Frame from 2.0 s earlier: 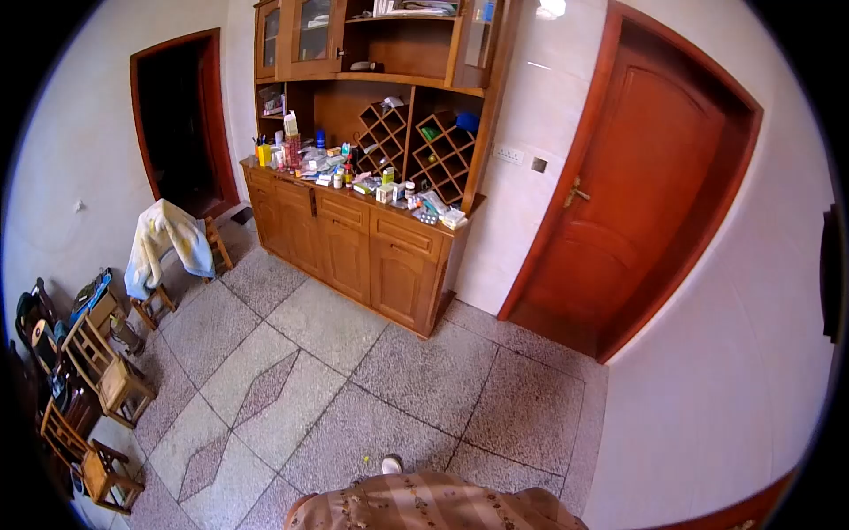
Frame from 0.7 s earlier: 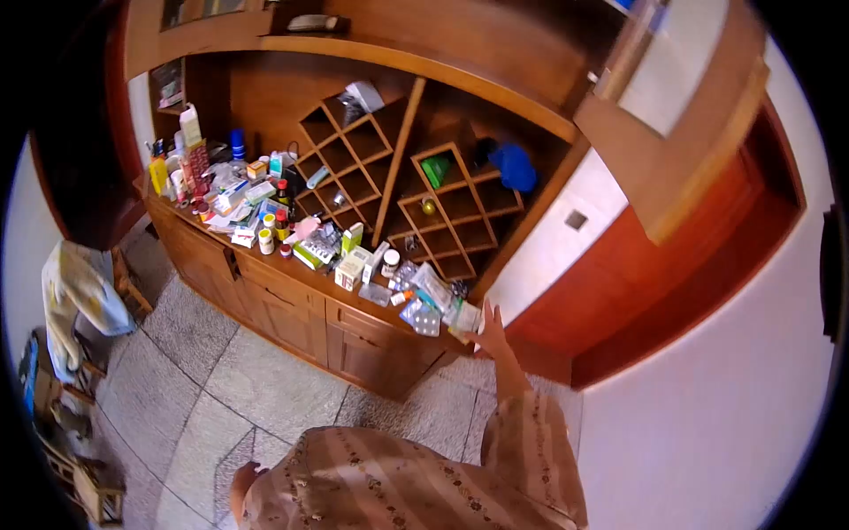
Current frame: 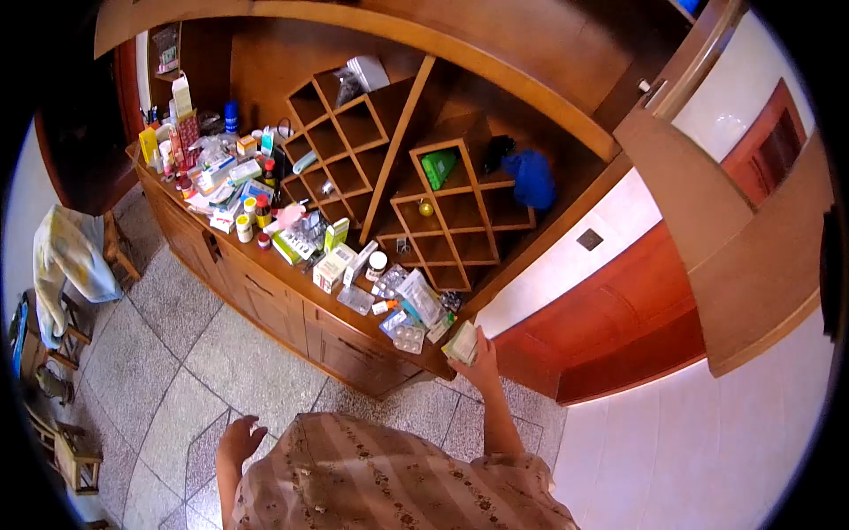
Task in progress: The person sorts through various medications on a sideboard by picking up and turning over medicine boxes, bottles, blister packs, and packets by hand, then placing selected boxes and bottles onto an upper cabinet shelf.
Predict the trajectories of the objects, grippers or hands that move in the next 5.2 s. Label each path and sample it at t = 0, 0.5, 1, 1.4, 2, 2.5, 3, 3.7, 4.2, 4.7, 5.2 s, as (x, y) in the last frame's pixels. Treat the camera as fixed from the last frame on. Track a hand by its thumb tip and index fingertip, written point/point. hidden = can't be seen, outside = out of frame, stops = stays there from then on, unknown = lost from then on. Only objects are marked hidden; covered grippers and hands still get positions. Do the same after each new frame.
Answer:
green medicine box with blue label: (463, 342) (264, 383) (206, 395) (229, 361) (223, 379) (216, 399) (216, 409) (222, 407) (220, 406) (215, 405) (211, 409)
white medicine box with cartoon figure: (454, 354) (251, 396) (193, 437) (184, 432) (168, 440) (168, 451) (173, 463) (176, 463) (174, 464) stops
left hand: (266, 430)/(256, 420) (221, 399)/(269, 360) (163, 454)/(206, 410) (146, 438)/(189, 405) (147, 449)/(176, 409) (148, 462)/(176, 413) (150, 470)/(181, 426) (154, 471)/(188, 426) (153, 470)/(183, 426) (148, 469)/(177, 424) (150, 475)/(178, 430)
right hand: (450, 363)/(479, 326) (282, 421)/(240, 345) (217, 454)/(182, 369) (243, 341)/(192, 365) (227, 348)/(188, 381) (222, 382)/(201, 393) (216, 398)/(207, 383) (222, 394)/(213, 385) (219, 390)/(211, 384) (213, 389)/(206, 385) (208, 392)/(203, 392)

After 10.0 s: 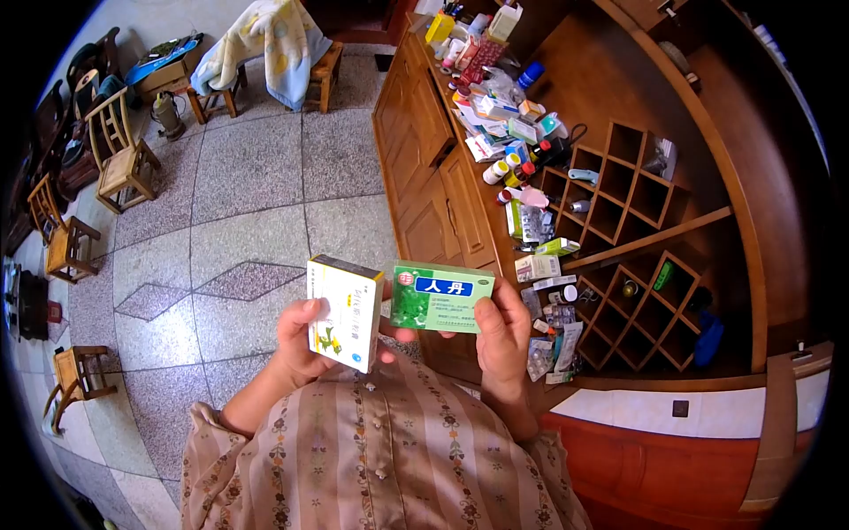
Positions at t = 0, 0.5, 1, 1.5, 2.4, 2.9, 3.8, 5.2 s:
green medicine box with blue label: (442, 298) (500, 300) (523, 337) (563, 402) (554, 388) stops
white medicine box with cartoon figure: (345, 314) (348, 298) (391, 300) (374, 285) (397, 303) (390, 282) (370, 300) (400, 314)
left hand: (311, 300)/(387, 286) (299, 259)/(376, 267) (349, 259)/(420, 275) (331, 283)/(390, 238) (373, 267)/(421, 260) (377, 265)/(395, 241) (333, 303)/(364, 226) (367, 361)/(354, 269)
right hand: (478, 304)/(465, 279) (542, 301)/(528, 290) (561, 330)/(551, 307) (581, 409)/(570, 406) (568, 395)/(564, 399) (572, 388)/(573, 392) (432, 333)/(436, 275) (451, 324)/(463, 275)

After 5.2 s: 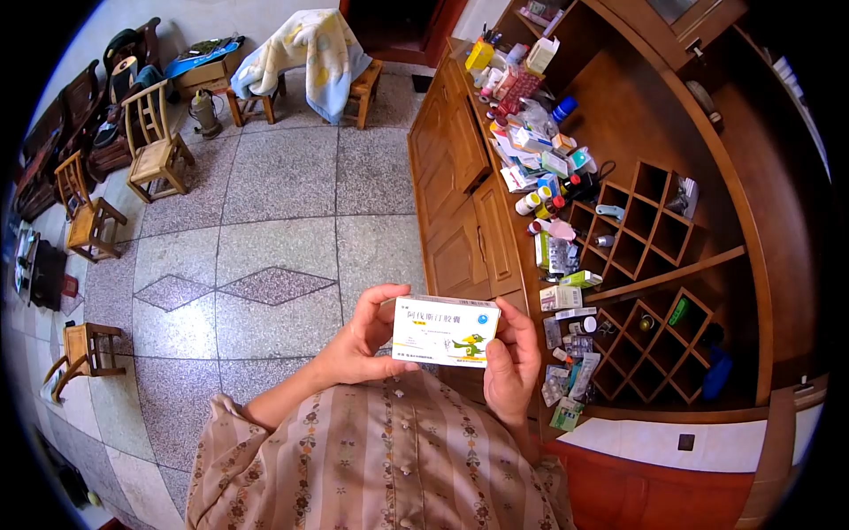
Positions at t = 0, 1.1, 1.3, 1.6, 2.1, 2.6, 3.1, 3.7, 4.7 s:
white medicine box with cartoon figure: (444, 331) (457, 318) (459, 319) (460, 321) (460, 318) (477, 322) (454, 348) (448, 353) (443, 311)
left hand: (410, 371)/(406, 287) (424, 359)/(417, 274) unknown
right hand: (489, 343)/(502, 300) (509, 330)/(512, 289) (510, 332)/(514, 290) unknown

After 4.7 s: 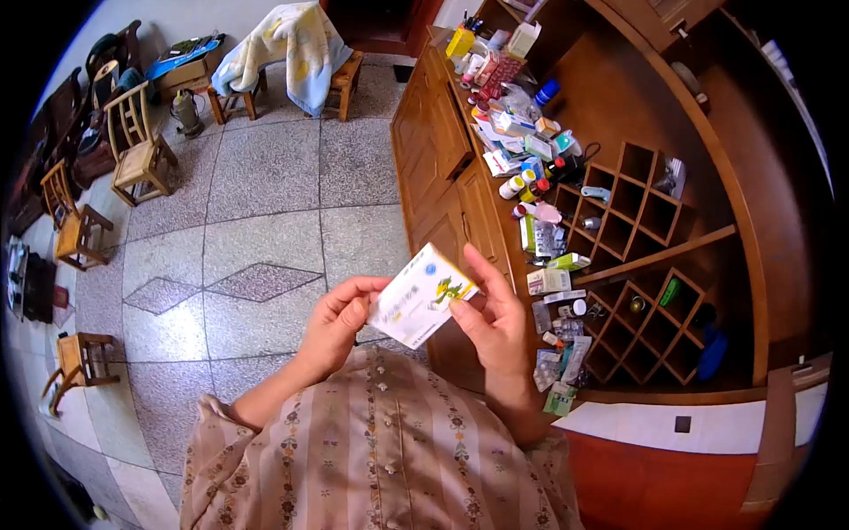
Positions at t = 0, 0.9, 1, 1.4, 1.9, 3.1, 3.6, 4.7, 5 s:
white medicine box with cartoon figure: (422, 295) (465, 308) (480, 307) (472, 302) (437, 308) (410, 298) (413, 309) (413, 321) (409, 327)
left hand: (366, 306)/(385, 284) (439, 327)/(439, 307) (454, 328)/(454, 310) (440, 319)/(448, 297) (404, 335)/(410, 303) (364, 312)/(379, 289) (383, 365)/(369, 256) (397, 364)/(382, 275) (392, 358)/(382, 284)
right hand: (454, 304)/(469, 250) (567, 396)/(581, 392) (562, 405)/(584, 407) (576, 399)/(594, 399) (486, 335)/(483, 284) (444, 317)/(448, 254) (442, 356)/(481, 256) (431, 352)/(409, 281) (430, 353)/(397, 287)

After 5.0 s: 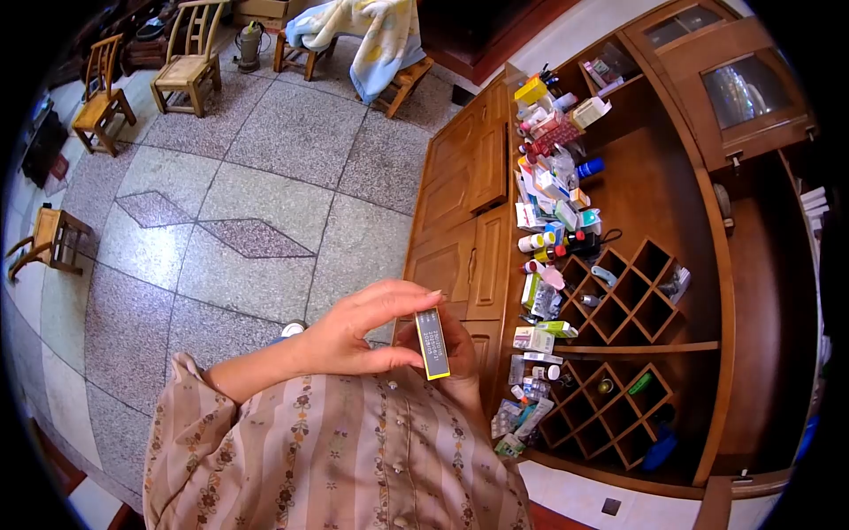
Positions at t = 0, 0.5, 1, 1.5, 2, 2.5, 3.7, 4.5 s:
green medicine box with blue label: (509, 448) (509, 448) (509, 448) (509, 448) (520, 448) (521, 459) (423, 310) (570, 348)
white medicine box with cartoon figure: (432, 343) (433, 353) (436, 356) (452, 338) (485, 377) (490, 375) (424, 294) hidden
left hand: (415, 368)/(439, 298) (416, 362)/(432, 336) (419, 368)/(435, 341) (428, 334)/(437, 308) (480, 375)/(481, 365) (481, 379)/(485, 367) (412, 314)/(430, 299) (564, 336)/(565, 332)
right hand: (437, 372)/(421, 300) (467, 346)/(415, 306) (469, 349)/(416, 307) (483, 365)/(481, 310) (517, 440)/(542, 449) (503, 451)/(544, 455) (399, 336)/(459, 291) (551, 375)/(580, 367)

